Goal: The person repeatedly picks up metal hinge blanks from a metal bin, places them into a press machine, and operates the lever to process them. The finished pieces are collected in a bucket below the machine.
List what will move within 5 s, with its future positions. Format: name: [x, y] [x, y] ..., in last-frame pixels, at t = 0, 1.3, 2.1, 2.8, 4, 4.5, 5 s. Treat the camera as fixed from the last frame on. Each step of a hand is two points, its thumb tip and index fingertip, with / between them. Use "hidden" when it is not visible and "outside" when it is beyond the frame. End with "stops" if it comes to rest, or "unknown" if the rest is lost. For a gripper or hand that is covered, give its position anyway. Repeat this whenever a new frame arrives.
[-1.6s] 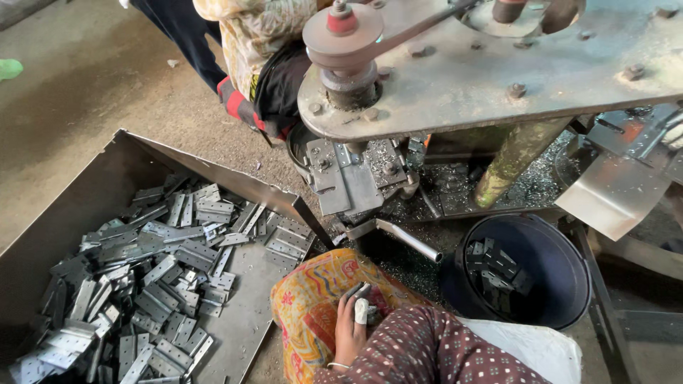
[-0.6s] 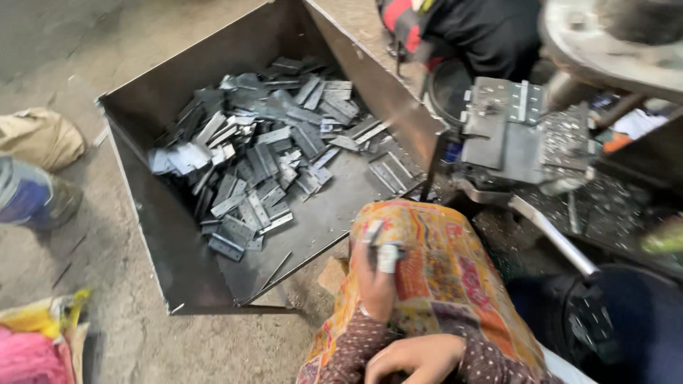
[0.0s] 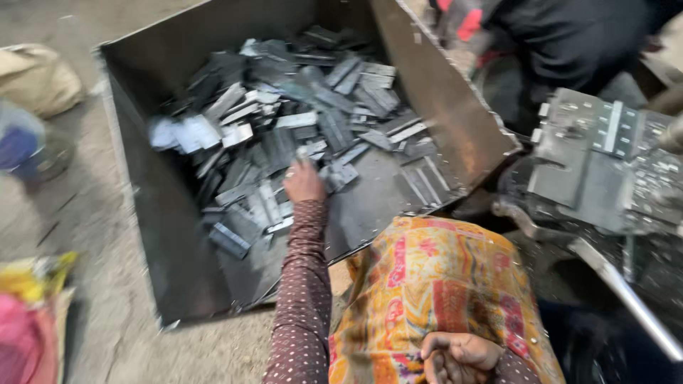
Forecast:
metal press lever handle: [627, 299] [627, 299] [550, 266] [547, 261] [535, 277] [532, 274] [588, 281]
steel hinge with holes: [611, 128] [611, 128] [611, 128] [629, 109] hidden hidden hidden
steel hinge with holes: [307, 160] [610, 194] [603, 170] [602, 156] [600, 129] [599, 124] [609, 209]
left hand: [311, 171]/[304, 165] [586, 220]/[583, 199] [580, 200]/[577, 185] [585, 186]/[576, 176] [582, 166]/[575, 159] [575, 161]/[569, 159] [582, 234]/[579, 219]
right hand: [452, 344]/[425, 349] [616, 325]/[635, 307] [543, 287]/[568, 283] [539, 291]/[559, 290] [533, 297]/[553, 290] [528, 292]/[545, 290] [604, 279]/[632, 275]

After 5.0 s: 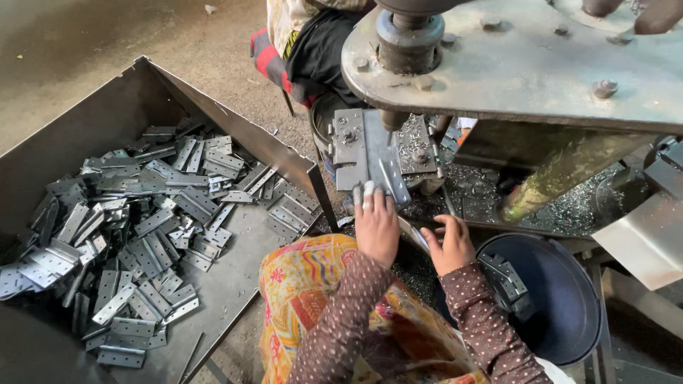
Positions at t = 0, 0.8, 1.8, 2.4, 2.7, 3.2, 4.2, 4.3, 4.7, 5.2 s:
metal press lever handle: [418, 238] [416, 232] [412, 251] [411, 256] [417, 247] [420, 245] [432, 234] [428, 237] [417, 240] [416, 236]
steel hinge with holes: [392, 181] [373, 167] [384, 157] [382, 142] [386, 140] [380, 130] stops
steel hinge with holes: hidden hidden hidden hidden hidden hidden [165, 243] [176, 234] [336, 147] [380, 176]
left hand: [391, 206]/[388, 196] [383, 190]/[370, 177] [385, 172]/[382, 168] [384, 168]/[381, 162] [384, 168]/[382, 162] [368, 170]/[368, 161] [173, 251]/[170, 240] [186, 241]/[185, 228] [334, 191]/[335, 171] [385, 200]/[374, 182]
right hand: [425, 231]/[441, 220] [424, 239]/[439, 224] [417, 270]/[430, 261] [416, 274]/[429, 262] [422, 265]/[437, 254] [424, 265]/[437, 258] [433, 256]/[451, 252] [429, 258]/[448, 255] [418, 262]/[436, 257] [415, 260]/[436, 251]

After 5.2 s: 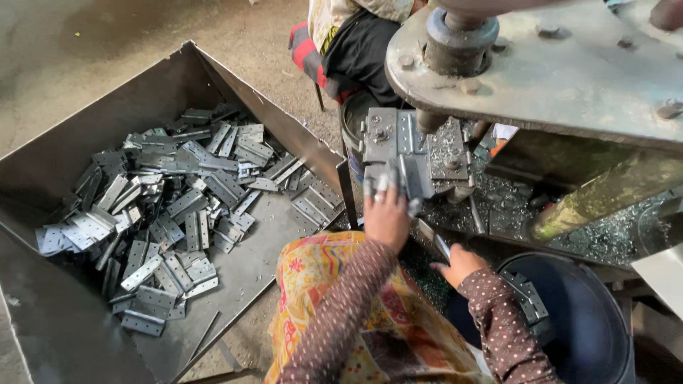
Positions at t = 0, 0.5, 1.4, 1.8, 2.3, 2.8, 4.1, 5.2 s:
metal press lever handle: [437, 242] [431, 255] [436, 247] [429, 254] [431, 256] [431, 252] [447, 240] [431, 253]
steel hinge with holes: [410, 132] [408, 124] [407, 111] hidden hidden hidden hidden hidden
steel hinge with holes: [407, 178] [408, 162] [410, 146] [404, 143] [407, 143] [405, 130] [418, 170] [411, 149]
left hand: [410, 203]/[400, 183] [406, 189]/[401, 175] [407, 174]/[405, 171] [402, 174]/[399, 168] [404, 171]/[402, 167] [401, 162]/[402, 159] [418, 193]/[411, 178] [408, 179]/[405, 173]
right hand: [433, 267]/[456, 260] [433, 274]/[449, 269] [436, 274]/[452, 268] [432, 273]/[448, 266] [432, 275]/[448, 261] [433, 269]/[448, 255] [454, 240]/[467, 229] [431, 278]/[447, 263]

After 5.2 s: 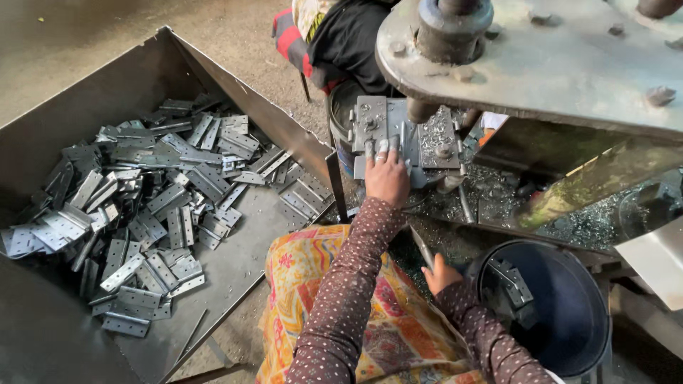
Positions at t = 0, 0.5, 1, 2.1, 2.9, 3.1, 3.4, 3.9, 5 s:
metal press lever handle: [423, 247] [423, 247] [427, 246] [449, 230] [432, 237] [425, 240] [428, 252] stops
steel hinge with holes: [403, 144] [403, 128] [405, 119] [405, 121] [405, 121] [404, 115] [408, 115] [403, 102] hidden
steel hinge with holes: hidden hidden hidden [192, 216] [408, 159] [407, 153] [410, 152] [408, 139] [405, 128]
left hand: [400, 174]/[398, 168] [400, 168]/[397, 160] [402, 156]/[400, 149] [193, 221]/[191, 213] [407, 186]/[403, 171] [405, 179]/[401, 164] [406, 180]/[403, 169] [406, 168]/[402, 159] [403, 158]/[403, 156]
right hand: [422, 272]/[438, 258] [424, 272]/[437, 264] [426, 268]/[439, 262] [450, 254]/[470, 246] [428, 259]/[448, 247] [427, 264]/[444, 254] [427, 269]/[440, 261] [424, 269]/[440, 260] [428, 263]/[443, 256]

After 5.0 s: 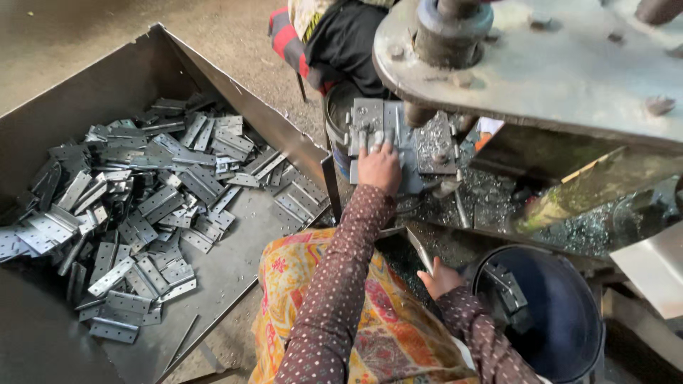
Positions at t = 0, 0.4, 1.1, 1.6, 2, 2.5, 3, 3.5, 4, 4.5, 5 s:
metal press lever handle: [420, 250] [423, 238] [420, 239] [424, 238] [419, 249] [417, 244] [416, 247] [414, 240] [417, 242] [422, 246] [440, 237]
steel hinge with holes: [396, 127] [408, 188] [391, 159] [399, 155] [399, 154] [396, 145] [396, 142] [392, 130] [398, 122] [400, 115] [404, 121]
left hand: [394, 157]/[394, 156] [404, 217]/[403, 202] [382, 183]/[373, 165] [400, 187]/[396, 172] [397, 186]/[395, 177] [395, 171]/[392, 168] [393, 179]/[392, 174] [390, 166]/[388, 165] [392, 166]/[391, 162] [395, 162]/[393, 163] [237, 215]/[222, 205]
right hand: [419, 263]/[434, 256] [417, 259]/[437, 251] [415, 262]/[434, 254] [419, 261]/[439, 255] [417, 269]/[431, 263] [419, 266]/[435, 256] [416, 269]/[429, 260] [416, 264]/[432, 250] [417, 264]/[429, 256] [419, 268]/[433, 263] [439, 258]/[456, 256]

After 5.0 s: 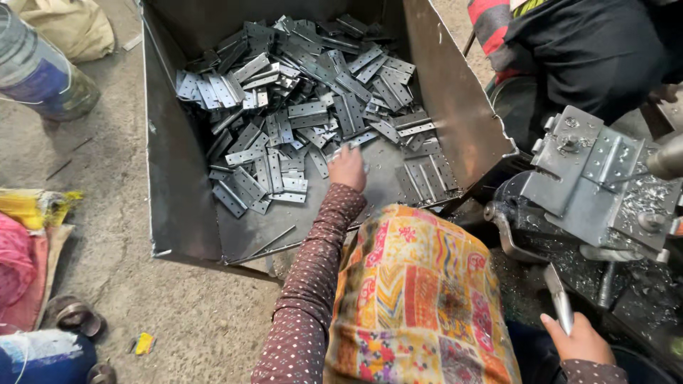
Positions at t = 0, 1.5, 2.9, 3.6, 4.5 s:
metal press lever handle: [558, 297] [541, 289] [525, 289] [529, 281] [520, 294]
steel hinge with holes: [610, 160] [610, 160] [624, 133] hidden hidden
steel hinge with holes: [344, 153] [578, 207] [605, 183] [599, 167] [616, 160]
left hand: [366, 163]/[358, 147] [552, 222]/[541, 202] [594, 200]/[590, 192] [580, 199]/[573, 192] [590, 188]/[588, 183]
right hand: [545, 316]/[564, 325] [523, 308]/[548, 314] [520, 307]/[541, 307] [519, 306]/[542, 310] [514, 307]/[531, 309]

